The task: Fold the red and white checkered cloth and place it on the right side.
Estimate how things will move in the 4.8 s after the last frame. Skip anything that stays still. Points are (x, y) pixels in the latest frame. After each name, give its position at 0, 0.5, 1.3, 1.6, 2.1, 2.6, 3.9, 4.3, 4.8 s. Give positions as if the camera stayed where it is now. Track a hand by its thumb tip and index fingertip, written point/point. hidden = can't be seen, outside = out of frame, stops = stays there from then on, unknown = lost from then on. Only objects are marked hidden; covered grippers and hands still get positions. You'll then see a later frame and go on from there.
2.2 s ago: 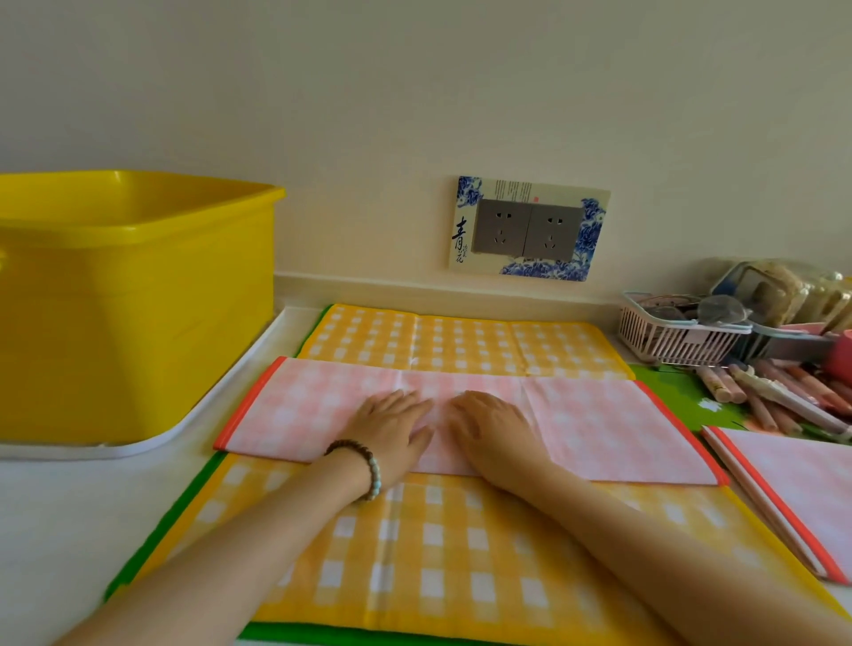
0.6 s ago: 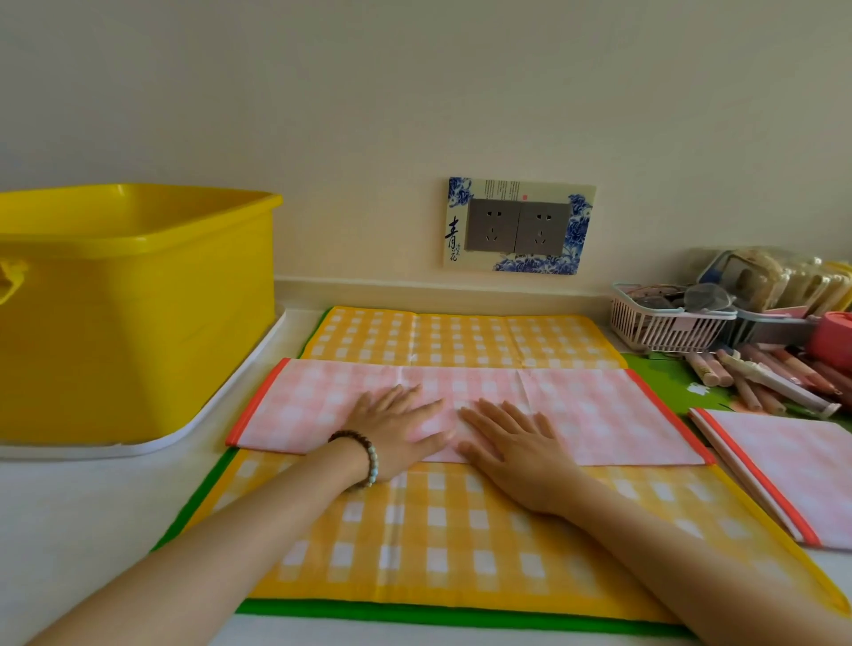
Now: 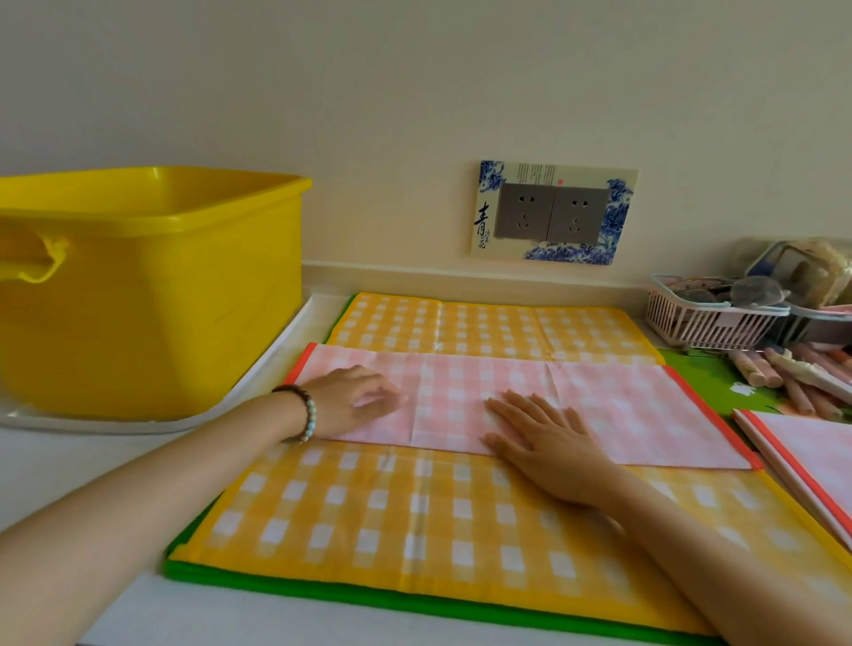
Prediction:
red and white checkered cloth: (490, 401) (485, 403) (451, 409) (480, 409) (495, 419) (493, 429) (491, 382) stops
left hand: (406, 399)/(404, 389) (492, 375)/(474, 359) (444, 333)/(446, 333) (431, 343)/(407, 334) (452, 447)/(448, 428) (423, 568)/(437, 439) (437, 417)/(413, 373) (481, 464)/(490, 426) (480, 467)/(490, 429)
right hand: (486, 431)/(486, 390) (521, 398)/(518, 374) (538, 379)/(566, 349) (518, 418)/(511, 397) (532, 425)/(530, 399) (607, 465)/(561, 447) (550, 408)/(562, 422) (551, 412)/(563, 414) (505, 461)/(480, 423)

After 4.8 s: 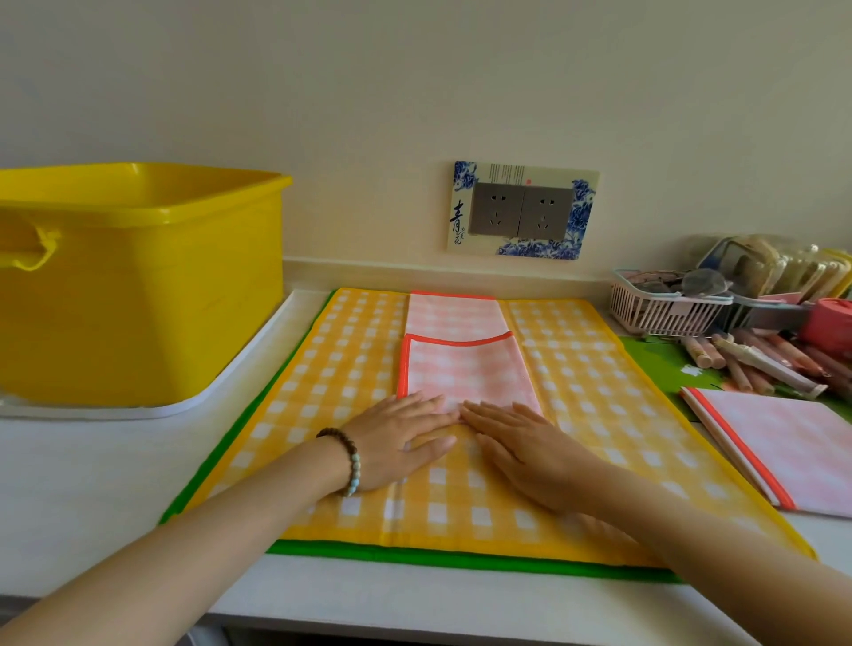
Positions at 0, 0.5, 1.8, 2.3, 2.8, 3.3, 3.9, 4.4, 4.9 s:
red and white checkered cloth: (463, 366) (464, 366) (473, 421) (471, 425) (472, 348) (465, 371) (458, 373) stops
left hand: (453, 440)/(463, 408) (424, 441)/(433, 407) (383, 446)/(465, 431) (390, 449)/(443, 412) (413, 393)/(403, 402) (419, 370)/(406, 336) (425, 370)/(417, 348) (426, 372)/(416, 349) (426, 351)/(422, 331)
right hand: (477, 434)/(455, 402) (528, 442)/(504, 410) (557, 522)/(518, 437) (544, 470)/(496, 429) (511, 384)/(513, 383) (497, 384)/(520, 369) (450, 350)/(445, 325) (479, 364)/(493, 341) (476, 353)/(487, 336)

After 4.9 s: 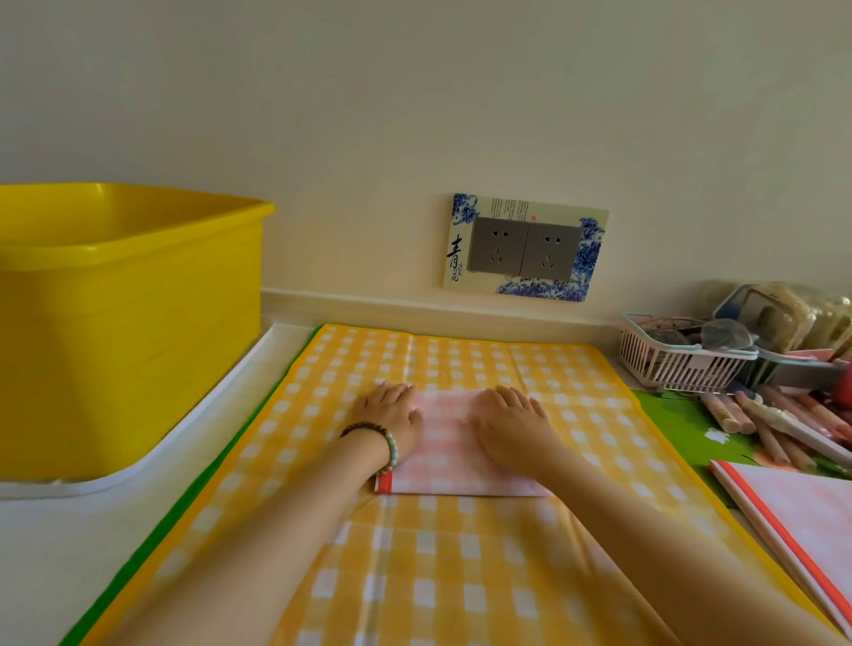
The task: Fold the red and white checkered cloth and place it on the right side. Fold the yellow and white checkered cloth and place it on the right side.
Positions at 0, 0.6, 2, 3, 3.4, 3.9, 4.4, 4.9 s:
red and white checkered cloth: (453, 441) (453, 441) (475, 432) outside outside outside outside outside
left hand: (417, 405)/(413, 380) (413, 405)/(412, 377) (412, 422)/(412, 394) (793, 487)/(766, 474) (778, 506)/(758, 497) (792, 510)/(731, 472) (595, 509)/(557, 445) outside/(445, 545)
right hand: (474, 410)/(487, 387) (458, 407)/(480, 377) (521, 433)/(528, 420) outside outside outside (639, 469)/(638, 434) outside/(492, 553)

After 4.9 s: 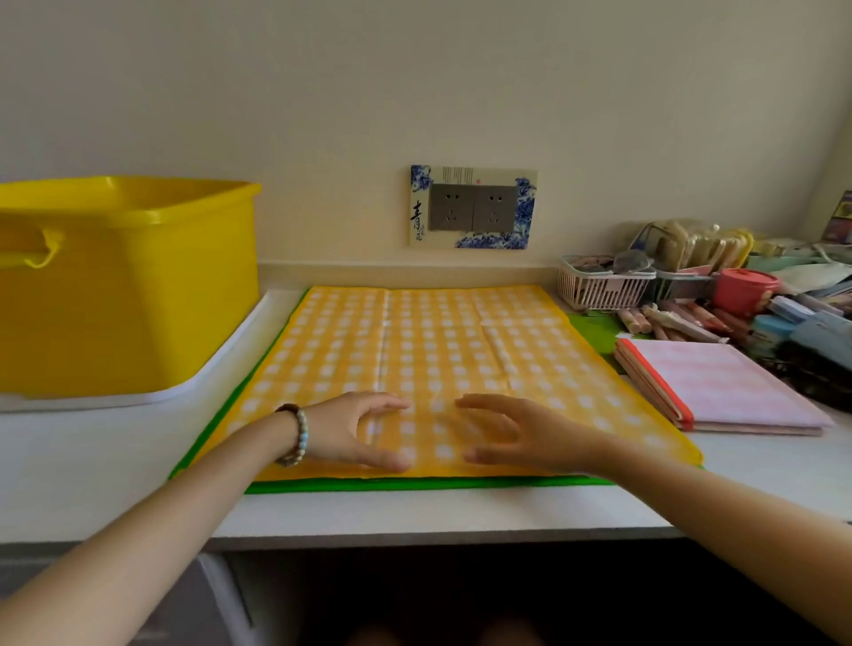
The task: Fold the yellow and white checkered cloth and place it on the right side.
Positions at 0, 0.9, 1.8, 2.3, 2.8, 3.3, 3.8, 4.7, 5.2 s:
left hand: (415, 468)/(420, 402) (398, 404)/(390, 408) (395, 315)/(395, 302) (416, 374)/(404, 347) (414, 376)/(400, 349) (433, 384)/(401, 346) (436, 386)/(400, 346) (354, 385)/(343, 351) (395, 394)/(399, 378)
right hand: (460, 453)/(450, 399) (515, 398)/(514, 416) (470, 320)/(470, 321) (461, 325)/(460, 322) (421, 358)/(418, 342) (535, 364)/(536, 343) (456, 372)/(454, 351) (446, 386)/(442, 357) (447, 386)/(441, 358)

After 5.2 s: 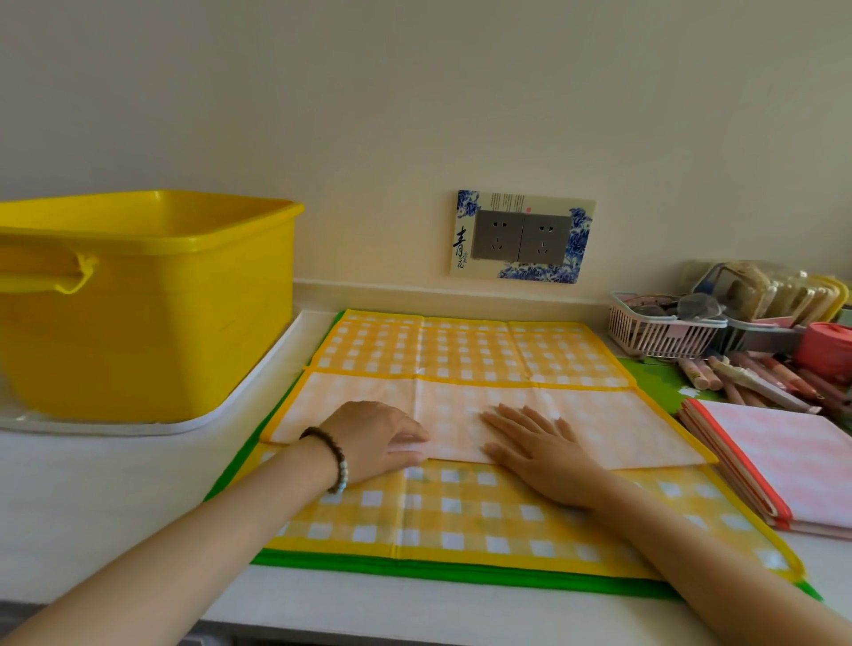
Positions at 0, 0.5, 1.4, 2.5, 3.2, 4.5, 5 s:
yellow and white checkered cloth: (469, 389) (472, 392) (489, 421) (461, 411) stops
left hand: (429, 449)/(434, 428) (417, 446)/(421, 429) (417, 392)/(374, 409) (446, 429)/(443, 395) (466, 445)/(442, 391) (455, 440)/(442, 397) (378, 439)/(372, 395)
right hand: (487, 442)/(481, 407) (519, 461)/(500, 422) (593, 417)/(591, 429) (513, 366)/(512, 363) (477, 412)/(482, 384) (467, 437)/(468, 403) (484, 443)/(490, 402)

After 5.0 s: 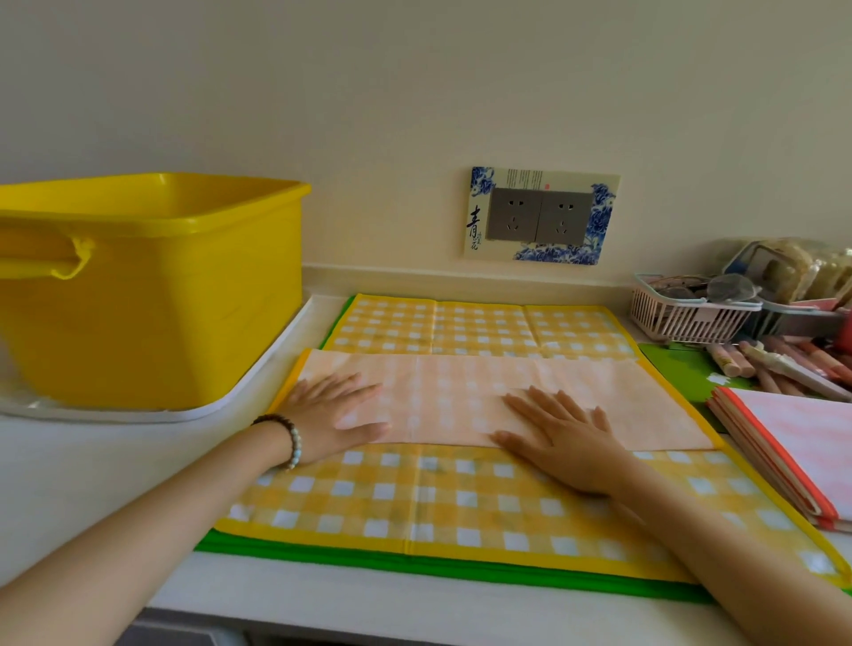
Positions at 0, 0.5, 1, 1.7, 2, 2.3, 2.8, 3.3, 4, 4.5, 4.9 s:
yellow and white checkered cloth: (477, 397) (477, 397) (479, 407) (484, 410) (504, 409) (502, 414) (503, 417) (498, 417) (493, 371) stops
left hand: (389, 429)/(383, 382) (475, 380)/(451, 348) (488, 370)/(459, 365) (436, 337)/(441, 332) (443, 370)/(420, 347) (446, 443)/(456, 420) (429, 566)/(446, 433) (442, 496)/(446, 430) (441, 407)/(419, 367) (475, 439)/(489, 413) (472, 449)/(490, 417)
right hand: (499, 433)/(506, 389) (504, 429)/(513, 389) (523, 402)/(535, 376) (525, 403)/(560, 374) (539, 406)/(575, 366) (554, 405)/(560, 381) (581, 456)/(557, 431) (576, 455)/(544, 437) (552, 397)/(563, 404) (554, 393)/(561, 378) (509, 446)/(486, 410)

